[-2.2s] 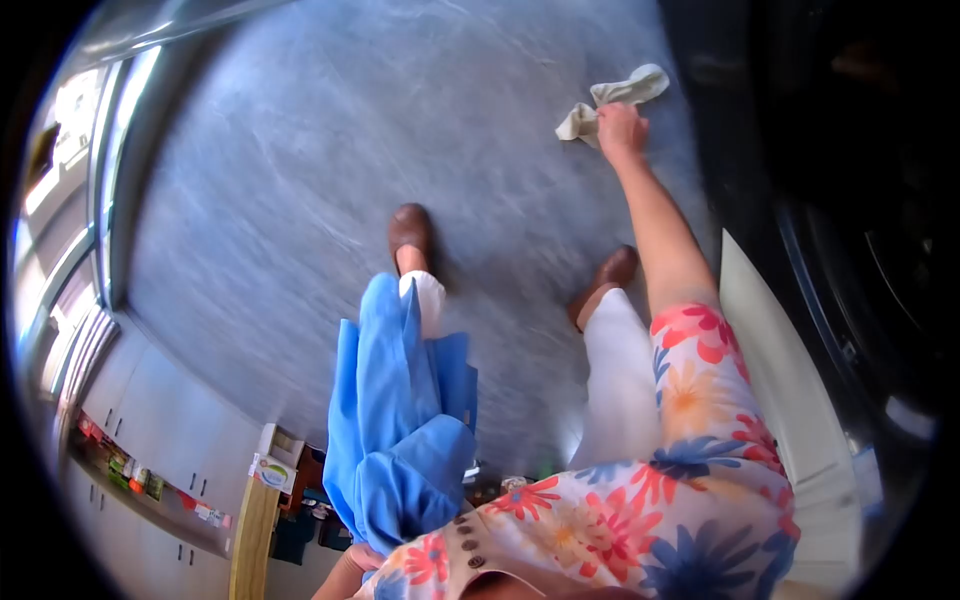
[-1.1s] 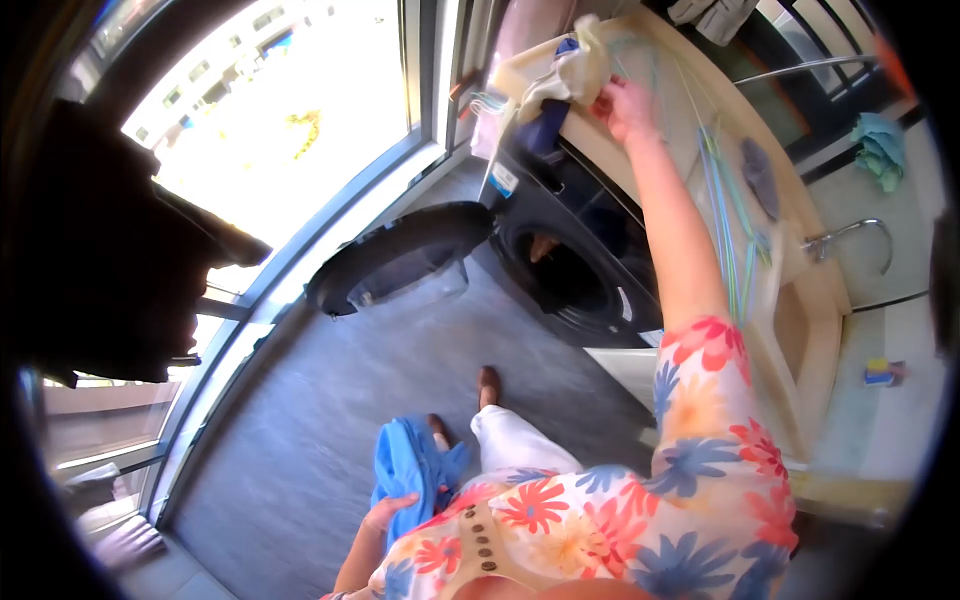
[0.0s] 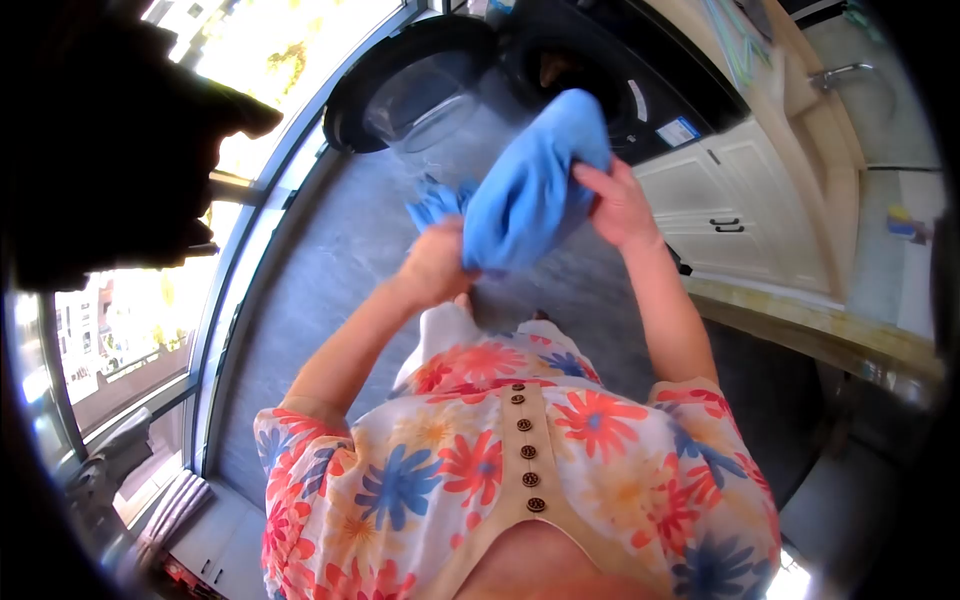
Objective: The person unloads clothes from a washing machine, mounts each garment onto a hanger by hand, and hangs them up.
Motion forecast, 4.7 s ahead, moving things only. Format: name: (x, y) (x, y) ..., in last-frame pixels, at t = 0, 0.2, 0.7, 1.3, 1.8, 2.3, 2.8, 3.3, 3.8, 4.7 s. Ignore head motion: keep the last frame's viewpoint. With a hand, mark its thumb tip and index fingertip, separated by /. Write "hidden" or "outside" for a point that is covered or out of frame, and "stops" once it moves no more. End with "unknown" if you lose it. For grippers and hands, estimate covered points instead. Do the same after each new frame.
blue button-up shirt: (528, 192) (559, 243) (731, 372) (726, 401) (677, 405) (648, 412) (502, 275) (572, 440) (595, 467) (608, 456)
left hand: (476, 269)/(492, 238) (473, 271)/(483, 215) (720, 366)/(731, 324) (625, 372)/(616, 321) (551, 362)/(536, 308) (541, 463)/(495, 410) (434, 415)/(427, 395) (466, 485)/(479, 467) (600, 469)/(610, 449) (591, 446)/(601, 438)
right hand: (577, 167)/(567, 144) (611, 249)/(592, 198) (781, 345)/(787, 330) (870, 371)/(884, 360) (862, 368)/(873, 356) (856, 304)/(863, 290) (642, 270)/(642, 247) (660, 294)/(668, 254) (610, 460)/(622, 433) (667, 445)/(661, 438)

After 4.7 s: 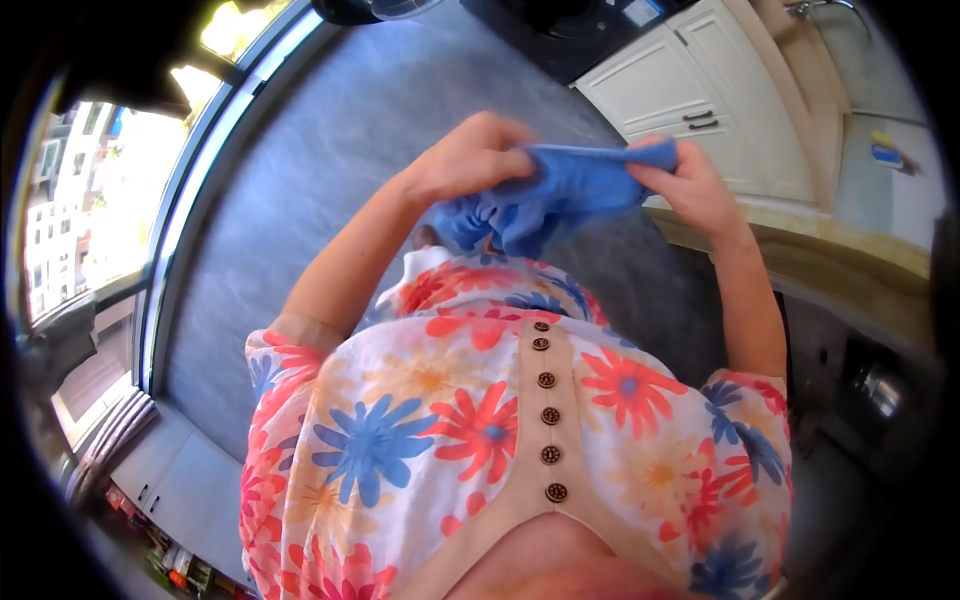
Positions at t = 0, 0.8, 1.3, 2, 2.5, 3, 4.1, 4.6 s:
blue button-up shirt: (547, 192) (574, 178) (535, 247) (587, 200) outside outside outside outside
left hand: (521, 171)/(536, 170) (408, 159)/(413, 146) (386, 288)/(393, 289) (422, 284)/(436, 272) (562, 32)/(569, 34) outside outside outside
right hand: (631, 170)/(621, 163) (739, 165)/(718, 171) (685, 260)/(673, 244) (724, 218)/(721, 219) outside outside unknown

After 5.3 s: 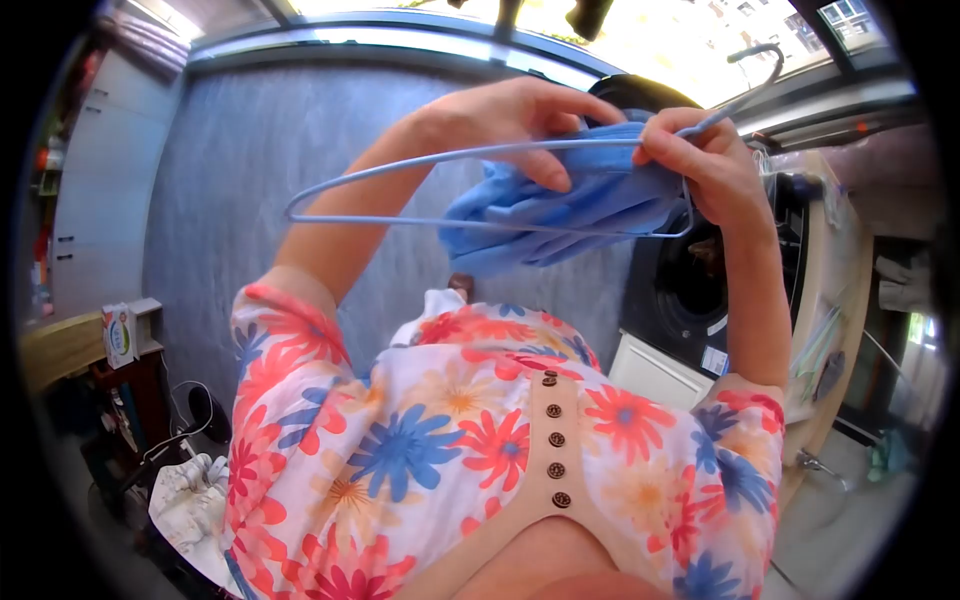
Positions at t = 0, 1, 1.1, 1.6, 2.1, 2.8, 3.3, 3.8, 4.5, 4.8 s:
blue button-up shirt: (562, 207) (549, 150) (480, 150) (470, 205) (424, 235) (495, 244) (511, 219) (411, 205) (316, 106) (264, 56)
light blue clothes hanger: (555, 180) (611, 139) (596, 155) (597, 180) (587, 197) (610, 200) (583, 186) (463, 131) (326, 19) (250, 19)
left hand: (567, 192)/(607, 131) (524, 117)/(524, 98) (548, 170)/(551, 147) (378, 136)/(381, 144) (364, 177)/(354, 178) (370, 217)/(368, 195) (361, 201)/(340, 194) (263, 161)/(242, 150) (151, 157)/(148, 156) (136, 173)/(131, 181)
right hand: (656, 133)/(645, 151) (591, 116)/(599, 125) (586, 129)/(586, 141) (614, 166)/(610, 173) (608, 188)/(601, 191) (649, 192)/(639, 197) (651, 166)/(621, 129) (548, 119)/(542, 111) (430, 137)/(401, 68) outside

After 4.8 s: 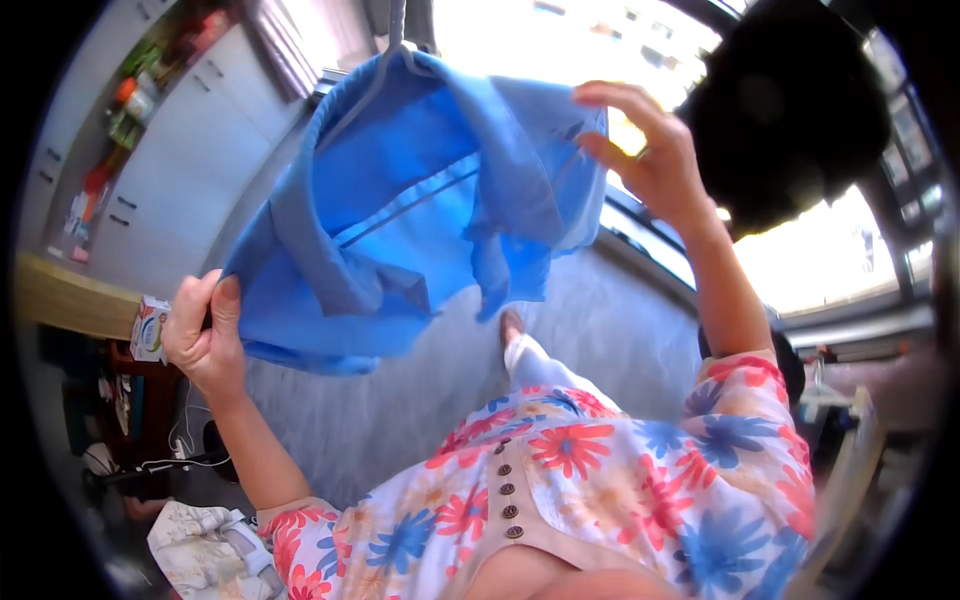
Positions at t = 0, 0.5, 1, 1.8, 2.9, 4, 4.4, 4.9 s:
blue button-up shirt: (417, 217) (273, 101) (245, 23) outside outside outside stops
light blue clothes hanger: (398, 142) (292, 77) (285, 3) outside (708, 4) outside outside outside
left hand: (233, 277)/(223, 278) (173, 152)/(167, 159) (199, 35)/(197, 38) outside outside outside outside unknown
right hand: (587, 140)/(581, 99) (413, 10)/(412, 16) outside outside outside outside outside outside

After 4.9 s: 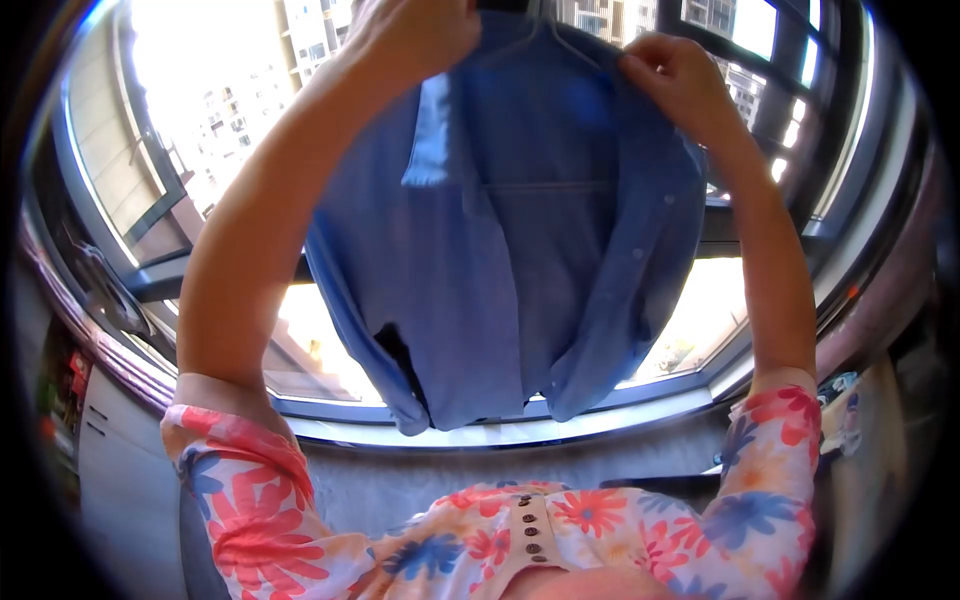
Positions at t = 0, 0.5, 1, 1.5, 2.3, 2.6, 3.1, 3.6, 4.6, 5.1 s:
blue button-up shirt: (510, 225) (514, 272) (507, 275) (507, 279) (504, 282) (502, 283) (499, 283) (502, 282) (507, 289) (505, 290)
left hand: (461, 14)/(454, 13) (504, 236)/(508, 228) (523, 243)/(516, 247) (521, 267)/(524, 263) (523, 277)/(524, 270) (514, 264)/(517, 259) (525, 251)/(516, 245) (526, 262)/(523, 241) (533, 249)/(537, 230) (529, 260)/(530, 246)
right hand: (622, 65)/(627, 61) (632, 217)/(638, 210) (579, 252)/(581, 251) (545, 257)/(546, 251) (543, 257)/(546, 248) (542, 257)/(543, 249) (533, 255)/(538, 246) (545, 241)/(541, 243) (550, 245)/(546, 257) (549, 250)/(547, 254)

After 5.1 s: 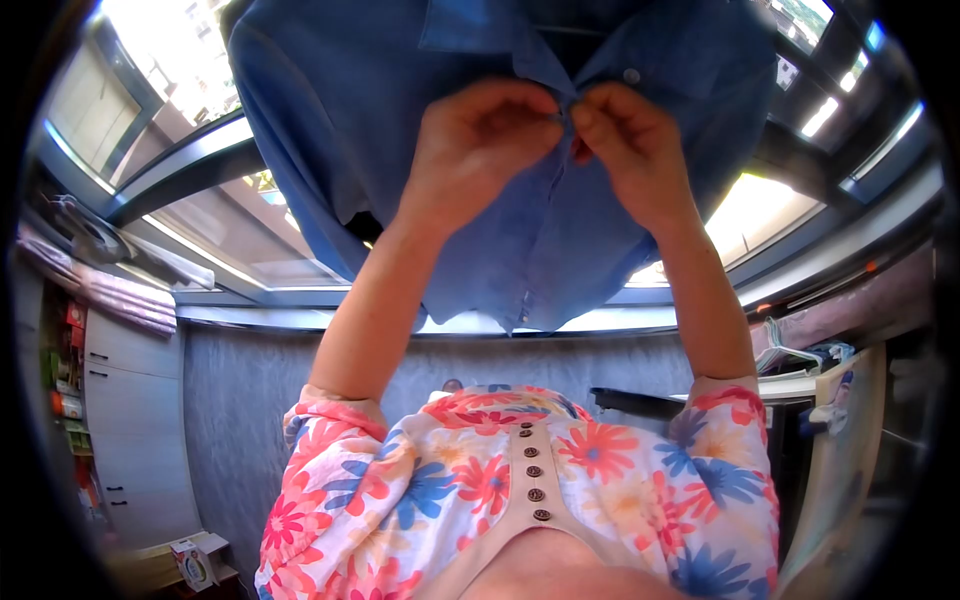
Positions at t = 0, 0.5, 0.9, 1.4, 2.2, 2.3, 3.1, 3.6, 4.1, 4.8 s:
blue button-up shirt: (510, 162) (510, 143) (519, 110) (515, 192) (506, 240) (505, 242) (481, 245) (481, 240) (465, 236) (468, 237)
left hand: (547, 125)/(549, 107) (524, 76)/(525, 77) (457, 46)/(436, 60) (537, 106)/(536, 98) (397, 286)/(391, 282) (400, 288)/(392, 281) (444, 358)/(441, 350) (524, 269)/(517, 267) (508, 291)/(507, 295) (519, 445)/(518, 437)
right hand: (577, 115)/(572, 120) (599, 105)/(594, 102) (711, 108)/(698, 106) (684, 85)/(665, 73) (628, 270)/(636, 269) (631, 272)/(638, 266) (616, 310)/(614, 298) (625, 316)/(626, 314) (596, 342)/(597, 342) (632, 516)/(632, 514)

